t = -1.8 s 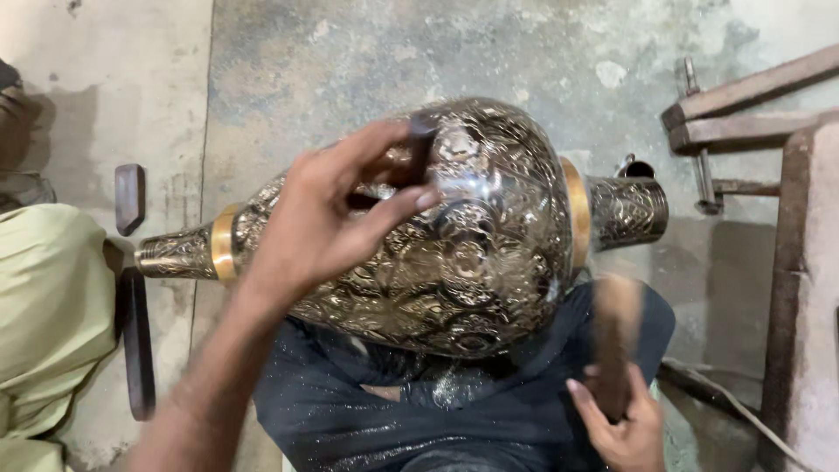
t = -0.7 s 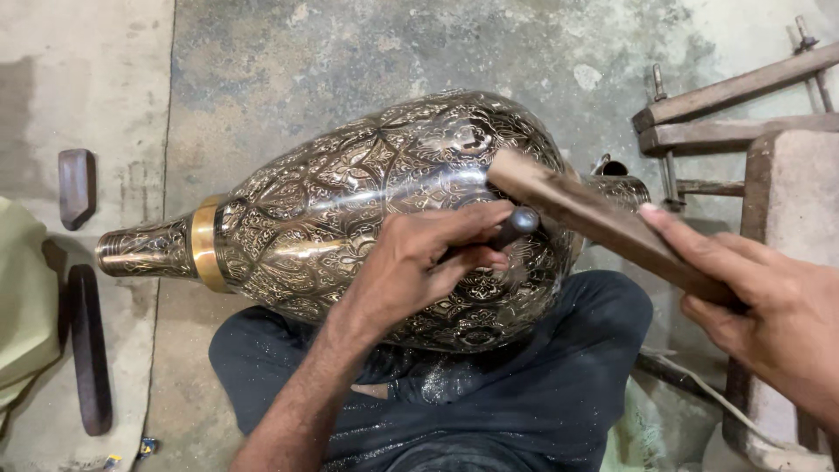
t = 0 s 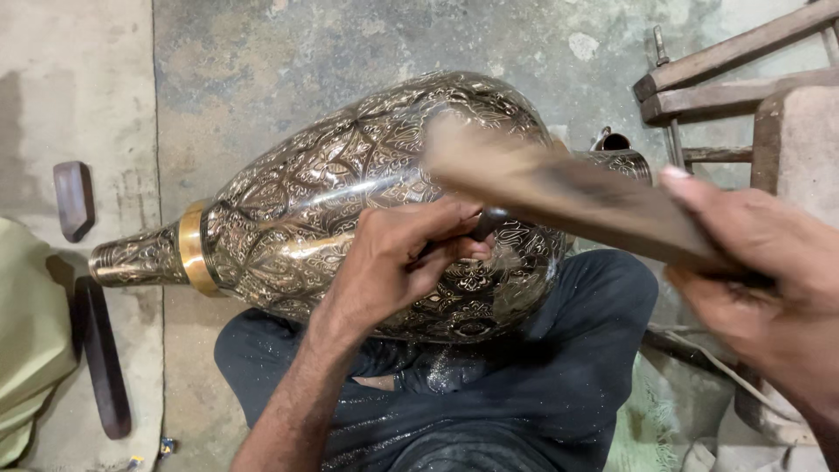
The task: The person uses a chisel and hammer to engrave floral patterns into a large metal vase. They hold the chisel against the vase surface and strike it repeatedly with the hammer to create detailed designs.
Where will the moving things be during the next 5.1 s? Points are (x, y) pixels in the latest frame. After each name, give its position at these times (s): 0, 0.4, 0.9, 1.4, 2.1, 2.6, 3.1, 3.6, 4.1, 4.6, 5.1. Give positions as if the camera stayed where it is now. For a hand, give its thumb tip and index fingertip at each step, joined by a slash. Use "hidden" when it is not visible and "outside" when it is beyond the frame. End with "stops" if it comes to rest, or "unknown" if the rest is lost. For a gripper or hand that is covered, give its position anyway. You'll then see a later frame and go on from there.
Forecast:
dark metal chisel: (486, 226) (489, 221) (490, 225) (483, 240) (481, 215) (517, 216) (527, 225) (525, 230) (526, 233) (513, 230) (522, 222)
wooden stick mallet: (596, 203) (618, 159) (589, 179) (591, 209) (592, 185) (596, 196) (681, 218) (691, 204) (646, 220) (598, 219) (709, 208)
left hand: (471, 235)/(483, 217) (471, 237)/(489, 210) (463, 233)/(490, 220) (462, 238)/(490, 223) (457, 225)/(481, 190) (486, 232)/(520, 204) (492, 227)/(532, 205) (489, 229)/(528, 211) (486, 233)/(526, 219) (490, 232)/(522, 222) (481, 221)/(526, 205)
right hand: (677, 265)/(663, 168) (672, 271)/(649, 185) (657, 258)/(634, 171) (669, 245)/(635, 166) (691, 235)/(655, 144) (660, 265)/(651, 178) (645, 281)/(673, 224) (670, 287)/(702, 224) (656, 281)/(692, 211) (662, 276)/(676, 207) (666, 281)/(686, 237)

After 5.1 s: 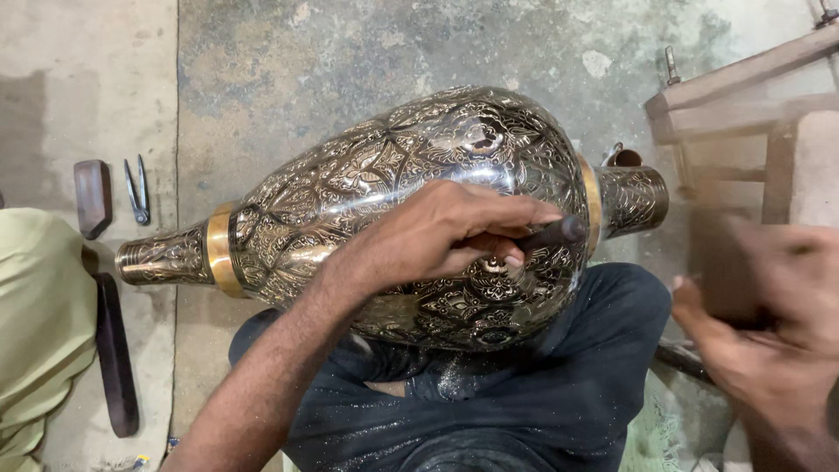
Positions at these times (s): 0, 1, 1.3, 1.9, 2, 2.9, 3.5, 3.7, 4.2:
dark metal chisel: (547, 236) (474, 229) (476, 235) (472, 238) (487, 238) stops
wooden stick mallet: (728, 229) (645, 176) (611, 186) (590, 179) (604, 177) (519, 197) (568, 208) (576, 210) (583, 205)
left hand: (505, 233)/(552, 220) (489, 242)/(480, 204) (481, 251)/(482, 215) (487, 242)/(482, 223) (495, 253)/(491, 216) (481, 252)/(487, 245) (485, 255)/(491, 238) (484, 258)/(496, 240) (478, 264)/(492, 242)
right hand: (683, 299)/(704, 257) (771, 223)/(753, 185) (717, 173)/(711, 132) (730, 198)/(709, 163) (732, 199)/(711, 168) (718, 211)/(693, 182) (725, 212)/(699, 182) (744, 217)/(711, 182) (719, 202)/(699, 173)

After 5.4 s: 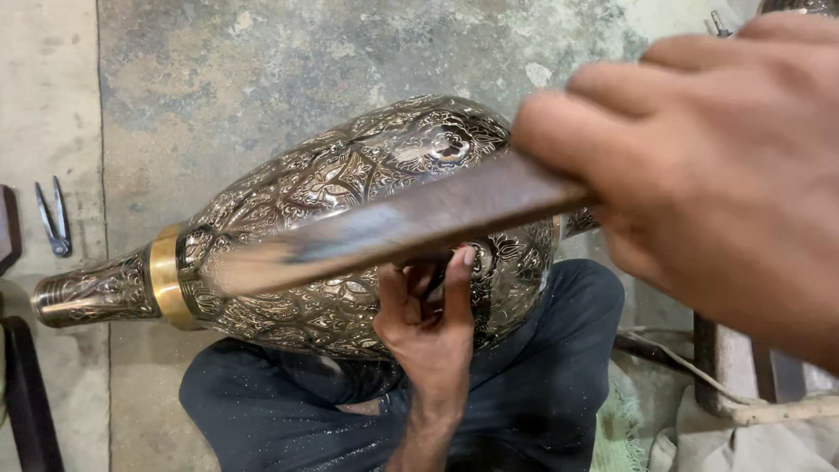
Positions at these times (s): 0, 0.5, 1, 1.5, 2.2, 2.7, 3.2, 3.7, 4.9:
dark metal chisel: (435, 273) (429, 260) (440, 263) (433, 293) (440, 298) (438, 289) (360, 263) (526, 197) (538, 221)
wooden stick mallet: (426, 220) (494, 201) (517, 168) (454, 254) (470, 249) (499, 235) (519, 163) (598, 199) (585, 194)
left hand: (457, 262)/(433, 252) (454, 258)/(426, 244) (467, 260)/(441, 228) (443, 264)/(444, 267) (453, 266)/(445, 269) (445, 271)/(449, 272) (416, 253)/(398, 237) (521, 226)/(522, 173) (521, 238)/(536, 208)
right hand: (581, 180)/(558, 149) (604, 194)/(609, 162) (660, 168)/(671, 153) (616, 221)/(606, 182) (617, 222)/(612, 187) (607, 196)/(597, 168) (675, 185)/(682, 169) (647, 251)/(652, 222) (651, 222)/(654, 198)

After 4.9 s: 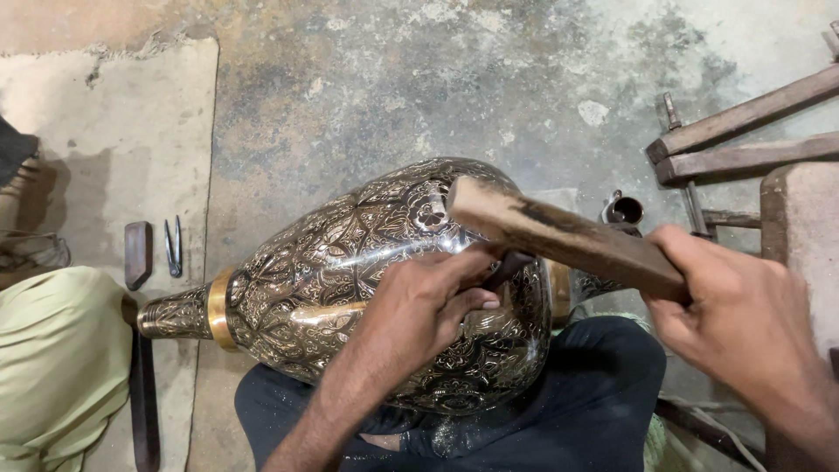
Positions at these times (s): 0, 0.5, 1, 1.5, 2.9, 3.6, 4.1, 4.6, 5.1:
dark metal chisel: (503, 271) (495, 267) (521, 274) (532, 284) (554, 301) (557, 323) (560, 328) (558, 324) (552, 309)
wooden stick mallet: (574, 244) (572, 240) (584, 255) (744, 249) (585, 325) (691, 355) (727, 404) (722, 389) (643, 357)
left hand: (484, 286)/(502, 258) (492, 288)/(496, 260) (500, 289)/(530, 258) (510, 304)/(536, 270) (525, 300)/(562, 288) (528, 322)/(572, 308) (537, 331)/(577, 316) (531, 332)/(568, 311) (524, 331)/(558, 295)
right hand: (647, 280)/(651, 252) (650, 285)/(650, 254) (636, 305)/(632, 286) (621, 309)/(637, 300) (589, 400)/(603, 358) (596, 388)/(619, 376) (631, 399)/(634, 394) (616, 401)/(638, 387) (629, 390)/(651, 373)

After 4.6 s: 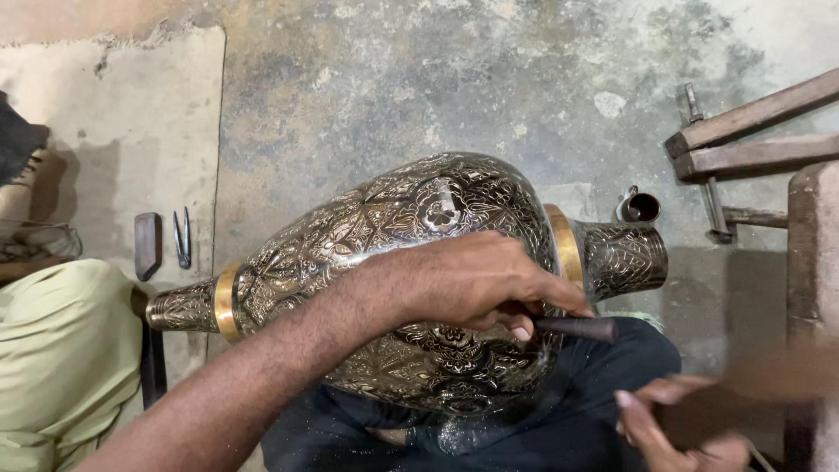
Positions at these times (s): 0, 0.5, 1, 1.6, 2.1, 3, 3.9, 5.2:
dark metal chisel: (573, 326) (567, 310) (518, 282) (315, 268) (378, 266) (390, 266) (375, 276) (357, 327)
wooden stick mallet: (747, 396) (663, 360) (637, 299) (700, 362) (652, 238) (427, 174) (389, 226) (311, 279)
left hand: (545, 334)/(585, 313) (537, 333)/(575, 296) (506, 308)/(521, 267) (345, 280)/(321, 254) (396, 279)/(379, 249) (392, 283)/(387, 248) (393, 283)/(384, 267) (381, 293)/(366, 297)
right hand: (632, 403)/(656, 390) (647, 394)/(671, 378) (680, 376)/(701, 345) (623, 381)/(634, 366) (712, 321)/(701, 258) (571, 176)/(554, 154) (525, 197)/(513, 167) (402, 227)/(404, 202)

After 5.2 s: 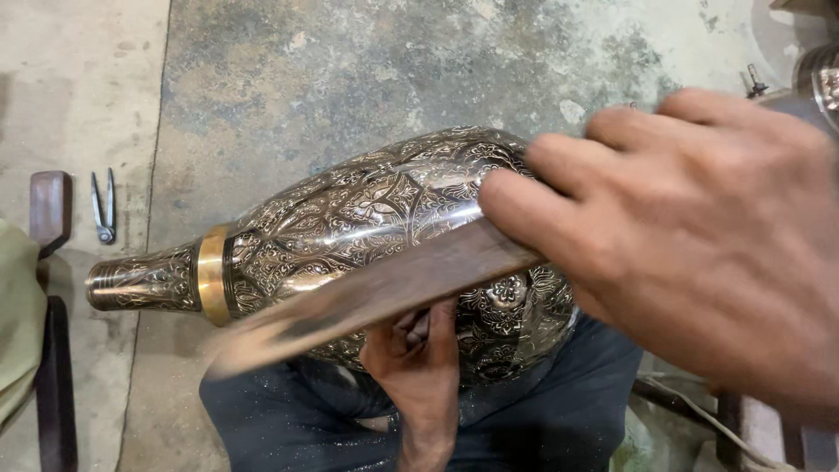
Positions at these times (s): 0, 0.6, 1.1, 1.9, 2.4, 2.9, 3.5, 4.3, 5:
dark metal chisel: (414, 329) (424, 328) (424, 334) (427, 322) (425, 246) (517, 242) (516, 250) (505, 248) (502, 247)
wooden stick mallet: (426, 275) (471, 269) (465, 282) (385, 282) (563, 200) (641, 243) (613, 222) (651, 133) (717, 99)
left hand: (441, 293)/(423, 297) (444, 302)/(427, 297) (442, 301)/(433, 311) (455, 296)/(448, 296) (455, 266)/(436, 237) (505, 271)/(516, 222) (503, 278)/(516, 238) (498, 275)/(501, 239) (500, 277)/(498, 229)
right hand: (554, 225)/(554, 200) (506, 242)/(532, 228) (530, 258)/(550, 221) (574, 228)/(580, 198) (673, 244)/(675, 217) (685, 293)/(688, 261) (685, 267)/(670, 223) (677, 237)/(675, 206) (691, 208)/(701, 187)

